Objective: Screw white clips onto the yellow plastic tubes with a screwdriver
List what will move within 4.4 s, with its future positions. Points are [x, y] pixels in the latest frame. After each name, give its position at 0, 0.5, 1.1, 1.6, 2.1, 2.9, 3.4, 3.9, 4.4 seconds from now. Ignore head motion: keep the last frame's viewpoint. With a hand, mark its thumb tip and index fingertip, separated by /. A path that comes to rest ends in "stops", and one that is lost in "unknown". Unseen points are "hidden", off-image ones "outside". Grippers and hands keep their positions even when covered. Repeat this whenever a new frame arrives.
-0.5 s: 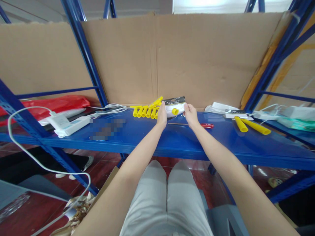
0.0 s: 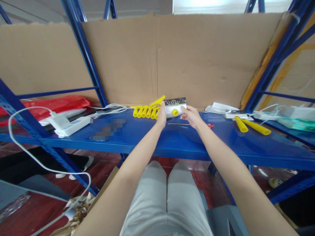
yellow T-shaped plastic scraper handle: [165, 107] [156, 110] [155, 104] [152, 108] [157, 110] [159, 113] [158, 114] [161, 109] [166, 110]
black and white cardboard sleeve: [175, 107] [174, 109] [184, 113] [185, 102] [175, 101] [174, 104] [177, 103] stops
left hand: [163, 98]/[170, 99] [160, 101]/[163, 103] [161, 107]/[159, 103] [156, 108]/[155, 104] [159, 112]/[159, 109] [161, 115]/[160, 109] [160, 115]/[157, 108] [162, 113]/[161, 104] [170, 109]/[168, 100]
right hand: [178, 105]/[179, 108] [178, 105]/[179, 109] [191, 109]/[193, 105] [192, 100]/[192, 101] [179, 99]/[180, 99] [180, 102]/[179, 104] [187, 106]/[185, 108] [188, 116]/[186, 117] [197, 114]/[194, 113]

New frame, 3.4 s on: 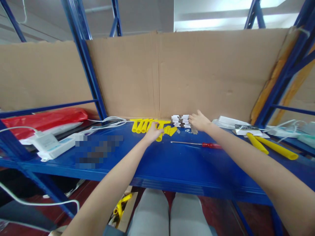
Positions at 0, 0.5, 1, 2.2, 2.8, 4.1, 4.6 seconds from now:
yellow T-shaped plastic scraper handle: [160, 130] [164, 126] [169, 127] [151, 141] [154, 143] [158, 139] [157, 137]
red-handled screwdriver: [198, 144] [198, 144] [198, 144] [200, 135] [196, 136] [188, 130] [186, 129]
left hand: [163, 131]/[160, 123] [165, 131]/[163, 120] [175, 126]/[172, 115] [162, 134]/[160, 135] [165, 137]/[163, 139] [164, 132]/[165, 131] [162, 129]/[164, 128]
right hand: [193, 121]/[190, 123] [194, 132]/[192, 133] [205, 130]/[200, 129] [203, 138]/[206, 136] [201, 138]/[204, 137] [197, 133]/[198, 135] [194, 133]/[196, 133]

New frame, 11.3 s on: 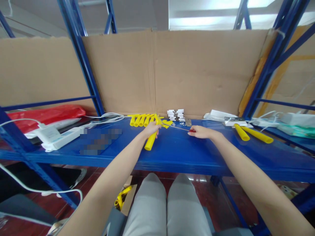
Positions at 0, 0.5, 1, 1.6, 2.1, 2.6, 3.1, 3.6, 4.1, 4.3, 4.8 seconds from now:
yellow T-shaped plastic scraper handle: [153, 134] [153, 135] [154, 135] [155, 136] [156, 136] [156, 136] [156, 135] [155, 135] [157, 134] [163, 128] [171, 125]
red-handled screwdriver: [182, 128] [182, 128] [184, 129] [174, 132] [181, 129] stops
left hand: [160, 128]/[161, 127] [161, 129]/[162, 129] [161, 129]/[162, 129] [164, 129]/[165, 129] [164, 129]/[164, 129] [164, 129]/[164, 128] [162, 127]/[163, 125] [162, 127]/[163, 126] [165, 125]/[165, 125] [170, 122]/[171, 122] [175, 121]/[176, 120]
right hand: [188, 132]/[190, 134] [190, 133]/[192, 130] [192, 133]/[193, 132] [177, 131]/[177, 130] [166, 125]/[166, 126] [166, 124]/[165, 125] [181, 120]/[180, 120] [184, 124]/[182, 124] [187, 121]/[186, 121] [190, 123]/[188, 124] [190, 124]/[188, 126]

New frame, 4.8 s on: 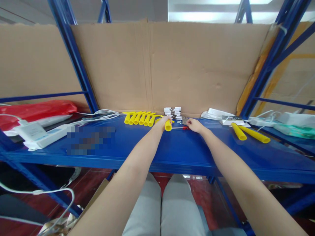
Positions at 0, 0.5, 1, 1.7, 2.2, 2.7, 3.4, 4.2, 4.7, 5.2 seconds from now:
yellow T-shaped plastic scraper handle: [168, 123] [162, 121] [150, 123] [151, 132] [151, 132] [154, 135] stops
red-handled screwdriver: [179, 128] [179, 128] [178, 128] [177, 128] [184, 119] [180, 123] [181, 123] [181, 120] [181, 120] [181, 118]
left hand: [172, 119]/[173, 119] [166, 115]/[166, 115] [154, 108]/[153, 107] [155, 120]/[155, 117] [154, 121]/[156, 118] [161, 127]/[166, 125] stops
right hand: [187, 123]/[185, 125] [187, 124]/[185, 126] [185, 125]/[186, 128] [186, 130]/[186, 129] [190, 122]/[188, 121] [188, 126]/[185, 124] [189, 126]/[186, 125] [190, 122]/[185, 121] [190, 122]/[186, 121] [190, 117]/[186, 116]

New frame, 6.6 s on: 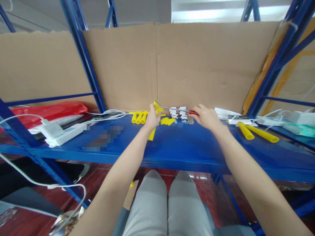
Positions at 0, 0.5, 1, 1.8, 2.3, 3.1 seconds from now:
right hand: [191, 113]/[191, 111] [189, 116]/[190, 114] [188, 117]/[188, 116] [186, 119]/[186, 119] stops

